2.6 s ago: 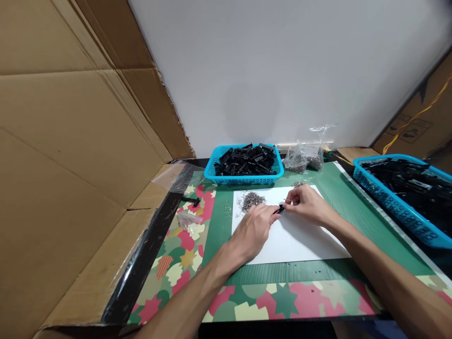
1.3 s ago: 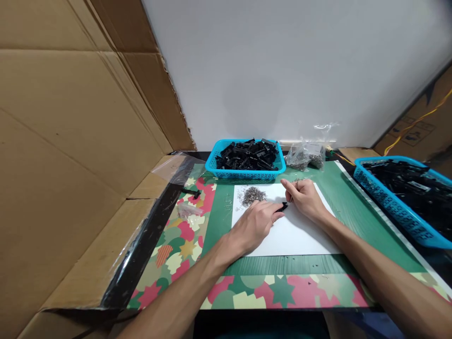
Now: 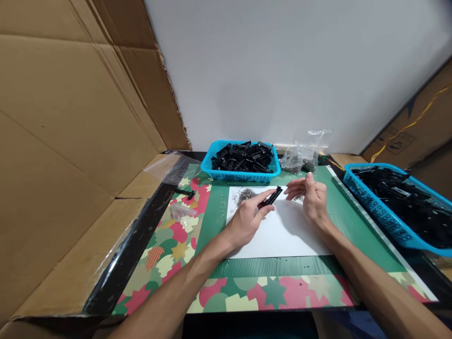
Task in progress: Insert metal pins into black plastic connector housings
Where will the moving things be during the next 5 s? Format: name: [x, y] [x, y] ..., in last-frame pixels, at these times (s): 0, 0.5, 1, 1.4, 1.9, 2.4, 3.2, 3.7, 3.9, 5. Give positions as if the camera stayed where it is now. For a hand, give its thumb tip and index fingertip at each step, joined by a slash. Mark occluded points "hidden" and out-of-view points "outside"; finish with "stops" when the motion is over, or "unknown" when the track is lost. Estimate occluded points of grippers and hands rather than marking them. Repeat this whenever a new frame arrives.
black plastic connector housing: [270, 198] [290, 185] hidden hidden hidden hidden hidden hidden hidden hidden
black plastic connector housing: hidden hidden hidden hidden hidden [242, 192] [248, 191] [247, 183] stops
left hand: [273, 206]/[276, 190] [264, 200]/[272, 189] [265, 214]/[274, 217] [259, 220]/[268, 221] [256, 203]/[264, 201] [257, 188]/[250, 183] [249, 179]/[245, 186] [252, 182]/[249, 179] [253, 184]/[249, 177] [262, 189]/[262, 194]
right hand: [309, 172]/[288, 188] [301, 175]/[301, 190] unknown

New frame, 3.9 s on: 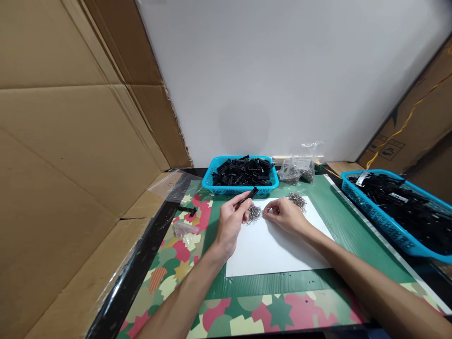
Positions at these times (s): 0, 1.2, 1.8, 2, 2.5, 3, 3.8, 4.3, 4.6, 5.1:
black plastic connector housing: [248, 197] [251, 197] [254, 199] [255, 198] [257, 199] [257, 198] [256, 199] [258, 201] stops
left hand: [254, 198]/[250, 191] [263, 203]/[264, 208] [265, 206]/[266, 212] [264, 207]/[266, 212] [263, 206]/[268, 212] [264, 208]/[268, 215] [265, 212]/[271, 213] [269, 216]/[270, 218] [267, 216]/[268, 218] [262, 211]/[265, 209]
right hand: [266, 215]/[264, 218] [275, 218]/[275, 223] [275, 218]/[274, 223] [274, 214]/[274, 219] [272, 222]/[269, 222] [277, 218]/[271, 221] [273, 222]/[273, 225] [269, 214]/[272, 219] [268, 215]/[271, 219] [273, 208]/[274, 212]

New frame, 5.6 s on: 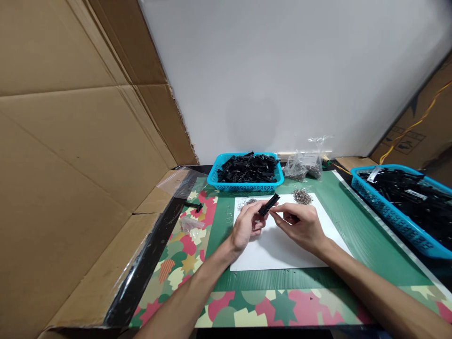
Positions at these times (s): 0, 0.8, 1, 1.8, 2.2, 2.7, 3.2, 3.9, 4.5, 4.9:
black plastic connector housing: [269, 204] [268, 199] [270, 200] [271, 203] [273, 206] [272, 208] [283, 220] [285, 226] [282, 224] [265, 199]
left hand: [266, 202]/[278, 205] [269, 200]/[271, 196] [271, 202]/[272, 196] [270, 205]/[274, 200] [271, 205]/[277, 208] [278, 214]/[274, 204] [278, 225]/[279, 218] [283, 230]/[286, 228] [281, 227]/[281, 226] [261, 199]/[257, 201]
right hand: [276, 212]/[271, 214] [277, 212]/[277, 218] [277, 212]/[276, 220] [273, 215]/[271, 218] [274, 214]/[271, 217] [278, 208]/[279, 213] [293, 194]/[287, 206] [279, 192]/[287, 220] [282, 196]/[286, 221] [314, 173]/[315, 202]

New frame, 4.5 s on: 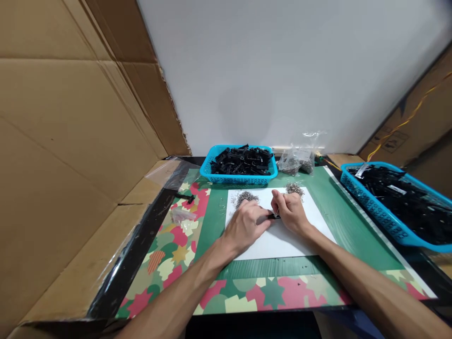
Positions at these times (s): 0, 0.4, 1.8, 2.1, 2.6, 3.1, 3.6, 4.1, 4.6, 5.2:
black plastic connector housing: [273, 217] [257, 192] [256, 188] [267, 192] [264, 191] [262, 200] [268, 192] [261, 192] [268, 194] [275, 210]
left hand: [272, 219]/[272, 219] [254, 192]/[250, 194] [256, 198]/[260, 199] [273, 206]/[273, 203] [269, 198]/[268, 204] [274, 202]/[269, 205] [270, 201]/[268, 204] [271, 201]/[266, 206] [272, 203]/[273, 199] [278, 219]/[277, 210]
right hand: [275, 189]/[277, 214] [306, 168]/[306, 195] [288, 189]/[291, 193] [273, 196]/[274, 199] [270, 198]/[270, 203] [269, 199]/[269, 203] [266, 199]/[263, 203] [269, 199]/[268, 205] [284, 189]/[285, 196] [282, 204]/[281, 208]

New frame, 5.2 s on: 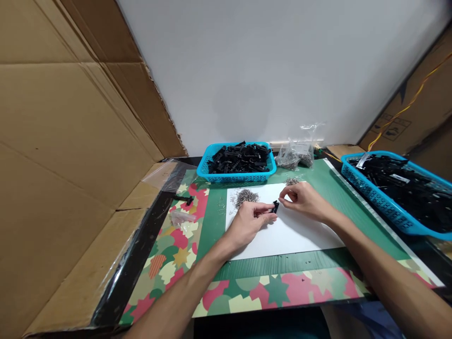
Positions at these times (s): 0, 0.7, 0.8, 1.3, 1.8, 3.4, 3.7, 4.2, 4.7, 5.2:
black plastic connector housing: [275, 206] [276, 208] [276, 208] [278, 209] [279, 213] [274, 203] [277, 210] [405, 180] hidden hidden
left hand: [278, 216]/[277, 206] [278, 218]/[279, 207] [278, 218]/[279, 207] [279, 219]/[280, 208] [280, 223]/[283, 211] [271, 206]/[271, 198] [277, 219]/[280, 208] [259, 203]/[265, 201] [247, 164]/[247, 161] [244, 163]/[243, 158]
right hand: [282, 200]/[281, 204] [283, 202]/[282, 207] [282, 202]/[282, 208] [285, 179]/[280, 196] [288, 175]/[288, 203] [280, 188]/[288, 203] [286, 210]/[288, 212] [404, 180]/[395, 185] [396, 164]/[389, 172] [298, 192]/[297, 194]

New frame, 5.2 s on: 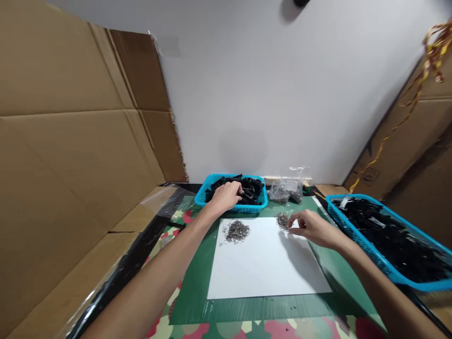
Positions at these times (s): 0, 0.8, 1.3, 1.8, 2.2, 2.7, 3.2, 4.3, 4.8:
black plastic connector housing: hidden [264, 226] [267, 232] [268, 237] [265, 237] [259, 228] [263, 234] [261, 238] [265, 242]
left hand: [242, 195]/[241, 190] [263, 228]/[260, 228] [268, 249]/[273, 251] [269, 252]/[273, 254] [264, 251]/[274, 254] [262, 239]/[264, 246] [268, 247]/[268, 249] [265, 242]/[268, 235] [266, 246]/[273, 247]
right hand: [290, 228]/[289, 230] [311, 241]/[316, 244] [318, 242]/[321, 242] [320, 248]/[323, 253] [318, 244]/[324, 251] [261, 244]/[265, 244] [267, 245]/[269, 245] [273, 230]/[276, 237] [273, 235]/[277, 240]

